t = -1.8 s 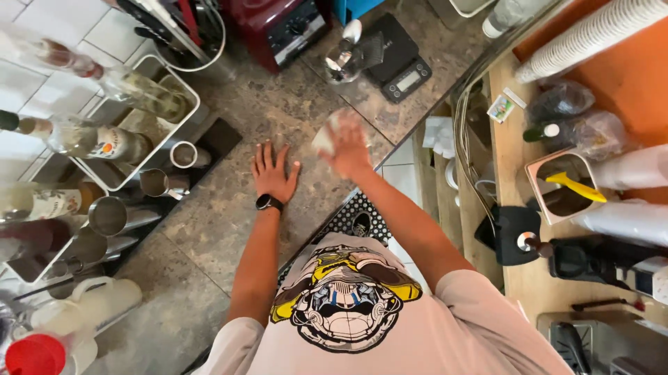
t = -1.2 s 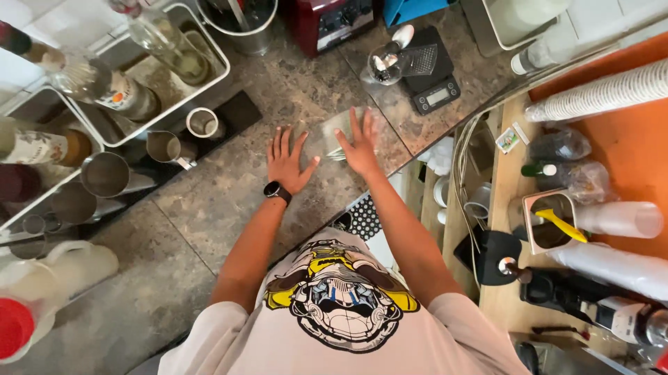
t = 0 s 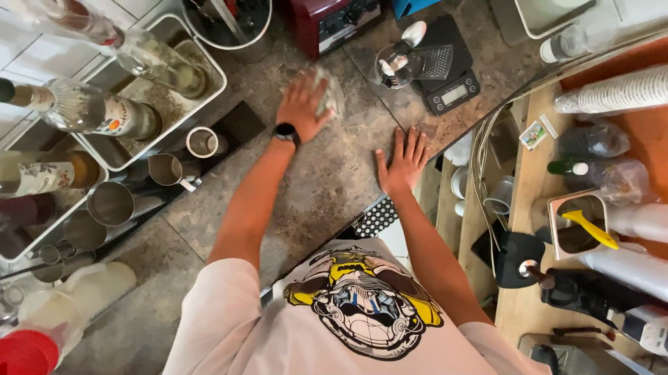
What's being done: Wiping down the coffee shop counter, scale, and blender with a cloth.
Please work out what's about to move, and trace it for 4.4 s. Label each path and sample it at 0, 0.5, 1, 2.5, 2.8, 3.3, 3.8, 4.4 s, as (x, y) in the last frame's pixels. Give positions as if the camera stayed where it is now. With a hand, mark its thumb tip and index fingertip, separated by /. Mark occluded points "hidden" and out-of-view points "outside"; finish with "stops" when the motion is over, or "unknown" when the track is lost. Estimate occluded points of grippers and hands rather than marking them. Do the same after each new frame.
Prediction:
checkered cleaning cloth: (322, 94) (333, 87) (329, 136) (367, 133) (371, 126) (370, 104) (370, 107) (371, 99)
glass cup with spoons and strainer: (398, 66) (398, 66) (398, 66) (286, 76) (280, 80) (276, 75) stops
left hand: (336, 115)/(327, 79) (346, 104)/(342, 76) (342, 151)/(339, 121) (315, 92)/(266, 72) (305, 98)/(261, 72) (297, 99)/(252, 64) (231, 68)/(225, 55) (242, 51)/(229, 33)
right hand: (376, 151)/(397, 129) (374, 152)/(395, 130) (371, 148)/(398, 126) (356, 149)/(367, 118) (355, 147)/(370, 111) (354, 123)/(368, 91) (355, 121)/(370, 89) (355, 115)/(374, 85)

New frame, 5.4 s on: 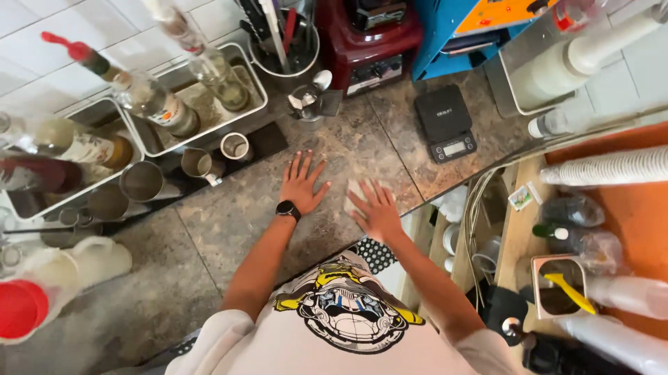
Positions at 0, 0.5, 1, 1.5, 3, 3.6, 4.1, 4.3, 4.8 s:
checkered cleaning cloth: (363, 196) (370, 207) (363, 218) (406, 207) (444, 185) (391, 197) (376, 202) (400, 177) (404, 178)
left hand: (329, 184)/(324, 161) (327, 179)/(322, 156) (320, 186)/(316, 162) (319, 200)/(312, 178) stops
right hand: (353, 210)/(349, 188) (360, 216)/(356, 199) (354, 229)/(347, 213) (390, 200)/(416, 198) (431, 192)/(445, 170) (381, 213)/(377, 191) (368, 219)/(362, 198) (384, 190)/(389, 168) (386, 193)/(391, 171)

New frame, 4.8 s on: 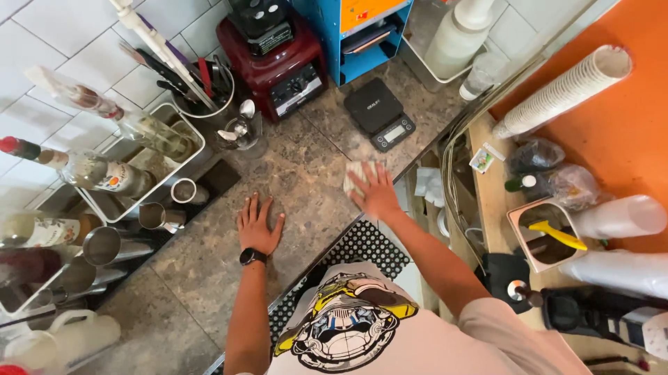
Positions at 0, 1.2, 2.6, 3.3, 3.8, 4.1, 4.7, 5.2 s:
checkered cleaning cloth: (359, 178) (357, 170) (353, 195) (359, 173) (374, 172) (387, 140) (408, 128) (385, 165)
right hand: (347, 196)/(345, 175) (346, 186)/(344, 165) (349, 213)/(341, 195) (354, 185)/(357, 165) (375, 177)/(370, 163) (386, 151)/(385, 138) (402, 142)/(403, 132) (378, 176)/(376, 166)

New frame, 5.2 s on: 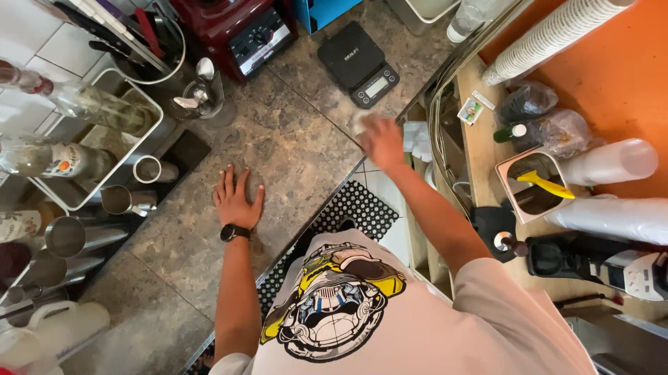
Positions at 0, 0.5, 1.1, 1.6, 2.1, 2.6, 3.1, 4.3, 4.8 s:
checkered cleaning cloth: (366, 125) (352, 118) (387, 111) (388, 104) (339, 159) (323, 165) (306, 177) (337, 139) (333, 147)
left hand: (264, 188)/(248, 170) (264, 185)/(249, 168) (263, 185)/(248, 168) (261, 186)/(246, 169) (264, 189)/(249, 171) (261, 189)/(245, 170) (254, 189)/(238, 169) (253, 318)/(253, 317) (266, 178)/(253, 158)
right hand: (360, 138)/(356, 126) (346, 128)/(348, 111) (378, 120)/(385, 103) (385, 117)/(383, 99) (336, 175)/(331, 155) (317, 184)/(310, 162) (302, 191)/(291, 169) (327, 153)/(330, 128) (324, 165)/(323, 141)

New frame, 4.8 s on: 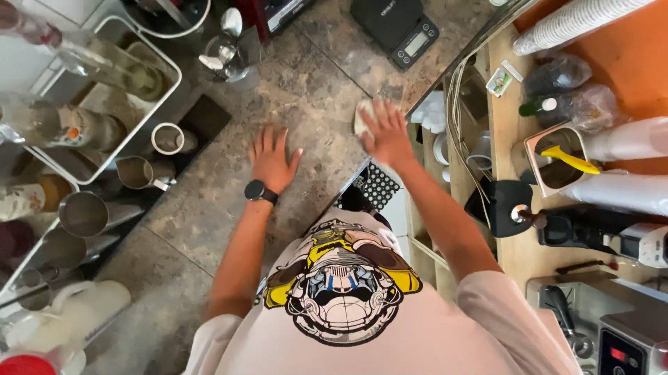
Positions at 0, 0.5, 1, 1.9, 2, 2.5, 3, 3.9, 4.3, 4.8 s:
checkered cleaning cloth: (368, 118) (350, 135) (356, 134) (334, 123) (334, 144) (316, 131) (303, 105) outside outside outside
right hand: (359, 137)/(358, 111) (342, 149)/(337, 125) (347, 153)/(344, 128) (329, 139)/(324, 112) (331, 159)/(322, 136) (317, 145)/(307, 121) (308, 117)/(293, 95) outside outside outside

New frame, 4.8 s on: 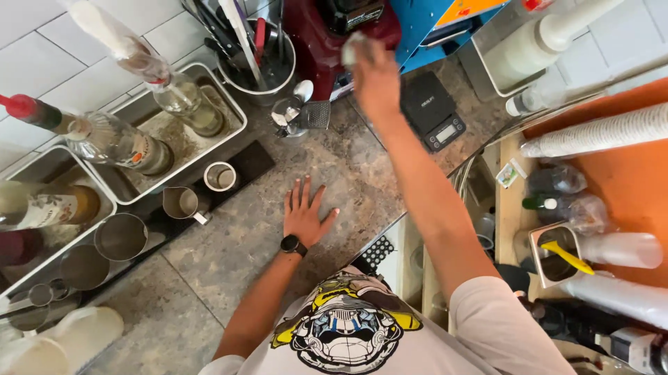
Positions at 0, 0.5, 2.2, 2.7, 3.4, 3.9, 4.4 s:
checkered cleaning cloth: (354, 50) (361, 42) hidden outside outside outside outside
left hand: (337, 209)/(322, 185) (336, 211)/(320, 186) (333, 209)/(319, 185) (333, 210)/(319, 185) outside outside outside

